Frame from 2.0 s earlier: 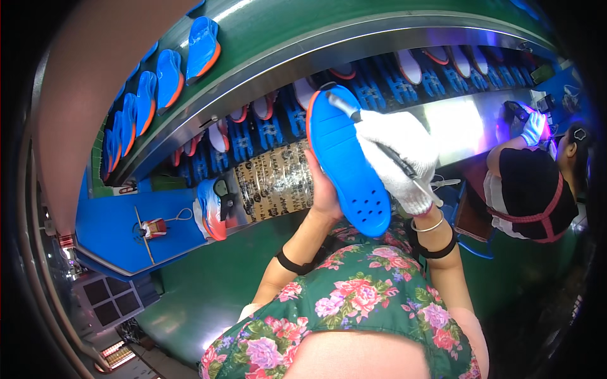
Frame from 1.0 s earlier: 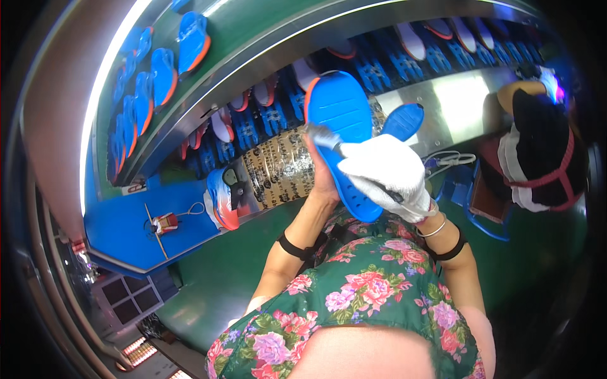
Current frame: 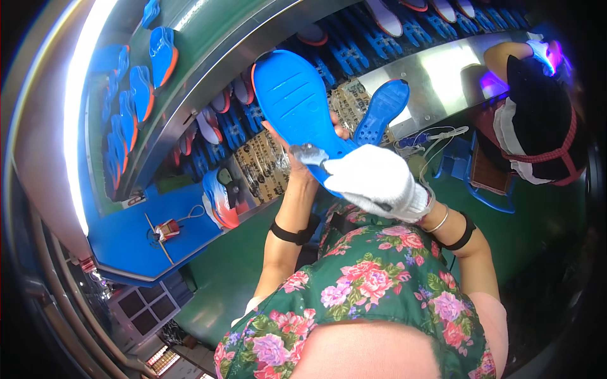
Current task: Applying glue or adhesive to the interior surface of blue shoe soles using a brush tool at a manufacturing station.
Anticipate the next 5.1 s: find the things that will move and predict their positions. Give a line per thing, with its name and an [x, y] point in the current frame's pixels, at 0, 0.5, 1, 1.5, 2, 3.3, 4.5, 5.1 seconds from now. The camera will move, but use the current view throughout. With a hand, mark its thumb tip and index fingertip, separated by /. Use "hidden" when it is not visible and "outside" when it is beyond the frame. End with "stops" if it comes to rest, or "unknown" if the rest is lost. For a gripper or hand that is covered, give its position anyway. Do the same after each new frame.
glue brush: [337, 168] [349, 179] [338, 182] [337, 201] [369, 123] [333, 126] [342, 146] [347, 170]
blue sole with orange rim: [303, 123] [290, 122] [318, 118] [340, 131] [336, 127] [339, 133] [296, 107] [302, 98]
left hand: [255, 129]/[325, 111] [250, 126]/[308, 99] [266, 100]/[337, 94] [305, 89]/[346, 102] [315, 116]/[340, 109] [313, 147]/[348, 125] [272, 125]/[318, 90] [268, 117]/[325, 87]
right hand: [345, 187]/[334, 179] [348, 185]/[343, 175] [351, 202]/[334, 195] [348, 211]/[337, 207] [368, 136]/[365, 121] [349, 153]/[332, 139] [341, 163]/[333, 152] [345, 177]/[340, 169]

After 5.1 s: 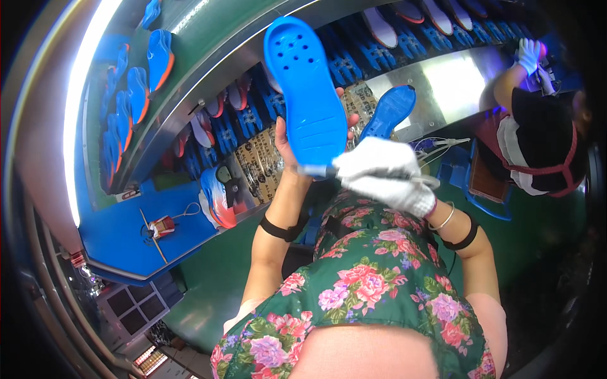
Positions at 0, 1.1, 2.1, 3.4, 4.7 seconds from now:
glue brush: [351, 171] [349, 178] [367, 69] [398, 126] [392, 105]
blue sole with orange rim: [308, 98] [369, 102] [331, 105] hidden [171, 39]
left hand: [273, 114]/[331, 89] [310, 95]/[364, 104] [296, 112]/[345, 102] outside [288, 112]/[294, 94]
right hand: [349, 178]/[344, 170] [366, 206]/[351, 200] [368, 93]/[360, 81] [396, 129]/[392, 123] [402, 111]/[394, 95]

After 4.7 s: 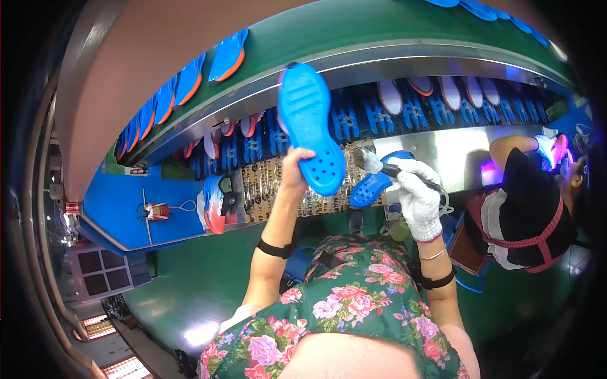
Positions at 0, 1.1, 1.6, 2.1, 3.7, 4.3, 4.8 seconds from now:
glue brush: [396, 172] [370, 154] [382, 166] [380, 179] [379, 213] [405, 192] [420, 203]
blue sole with orange rim: [310, 128] [366, 172] [359, 169] [355, 164] [375, 156] [360, 161] [372, 170]
left hand: [311, 152]/[319, 137] [333, 166]/[371, 156] [325, 160]/[366, 147] [320, 160]/[363, 152] [342, 123]/[384, 145] [338, 149]/[370, 152] [335, 164]/[367, 164]
right hand: [402, 179]/[400, 165] [374, 176]/[370, 164] [382, 182]/[381, 168] [383, 203]/[378, 193] [382, 229]/[379, 220] [403, 197]/[402, 185] [411, 205]/[414, 195]

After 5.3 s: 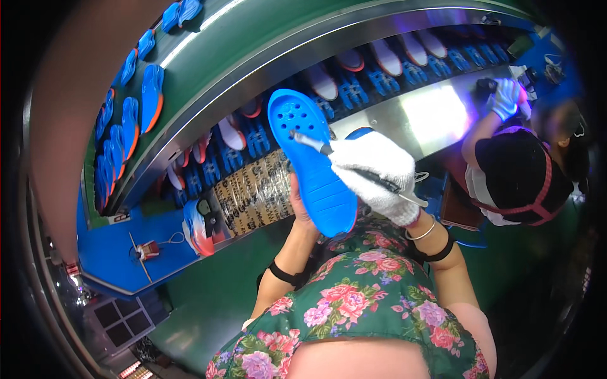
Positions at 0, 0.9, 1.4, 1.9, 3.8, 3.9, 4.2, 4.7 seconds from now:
glue brush: [340, 156] [330, 175] [338, 171] [346, 213] [357, 204] [356, 196] [368, 179] [355, 187]
blue sole with orange rim: [313, 163] [309, 157] [302, 149] [302, 145] [345, 129] [344, 127] [335, 131] [326, 144]
left hand: [281, 175]/[319, 153] [278, 169]/[324, 142] [282, 161]/[330, 134] [276, 155]/[329, 128] [298, 135]/[351, 129] [299, 134]/[351, 128] [301, 132]/[346, 128] [296, 153]/[337, 142]
right hand: [343, 173]/[340, 159] [337, 188]/[332, 174] [348, 191]/[342, 182] [349, 220]/[345, 215] [356, 221]/[352, 216] [356, 212]/[353, 207] [369, 189]/[364, 178] [362, 197]/[353, 192]

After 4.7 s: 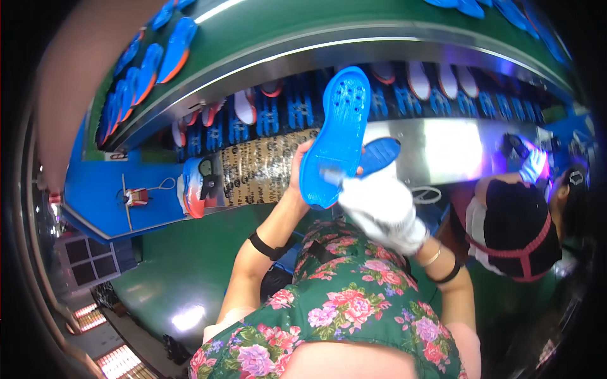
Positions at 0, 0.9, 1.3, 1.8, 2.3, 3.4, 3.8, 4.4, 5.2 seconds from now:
glue brush: [353, 188] [358, 172] [361, 176] [392, 176] [405, 171] [408, 182] [403, 181] [407, 169] [413, 136]
blue sole with orange rim: [337, 137] [210, 50] [207, 44] [221, 32] [226, 31] [209, 22] stops
blue sole with orange rim: hidden hidden hidden hidden hidden hidden outside [305, 109] [370, 155]
left hand: [303, 138]/[348, 139] [192, 79]/[204, 68] [210, 49]/[166, 45] [296, 19]/outside [253, 32]/[246, 6] [411, 13]/outside outside [298, 113]/[308, 109] [326, 140]/[366, 126]
right hand: [357, 200]/[348, 191] [366, 175]/[364, 167] [364, 177]/[362, 169] [394, 178]/[393, 169] [408, 173]/[407, 165] [408, 183]/[407, 175] [404, 181]/[402, 174] [408, 172]/[403, 161] [409, 156]/[412, 132]

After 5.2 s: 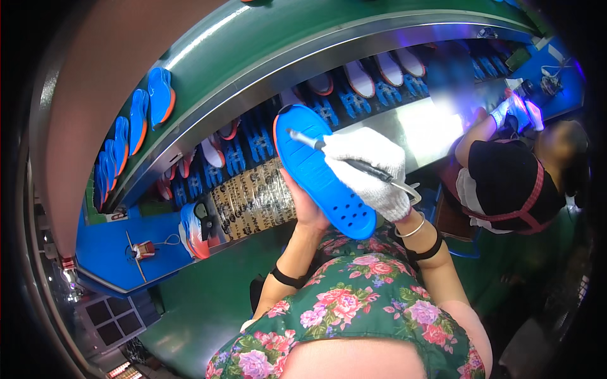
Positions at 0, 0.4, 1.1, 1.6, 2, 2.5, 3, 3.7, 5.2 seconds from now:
glue brush: [337, 153] [318, 175] [312, 194] [306, 191] [304, 207] [324, 209] [318, 217] [333, 208] [328, 154]
blue sole with orange rim: [321, 171] [316, 181] [303, 174] [293, 171] [281, 162] [272, 164] [297, 156] [311, 160] [330, 166]
left hand: [279, 170]/[313, 146] [278, 179]/[313, 154] [266, 177]/[306, 156] [252, 174]/[305, 157] [243, 174]/[301, 164] [236, 173]/[287, 150] [251, 145]/[313, 140] [277, 132]/[320, 135] [307, 183]/[337, 166]
right hand: [338, 169]/[334, 149] [327, 187]/[319, 172] [319, 202]/[311, 192] [317, 211]/[305, 201] [315, 225]/[303, 217] [325, 223]/[317, 214] [327, 237]/[315, 232] [337, 212]/[331, 204] [340, 183]/[325, 168]

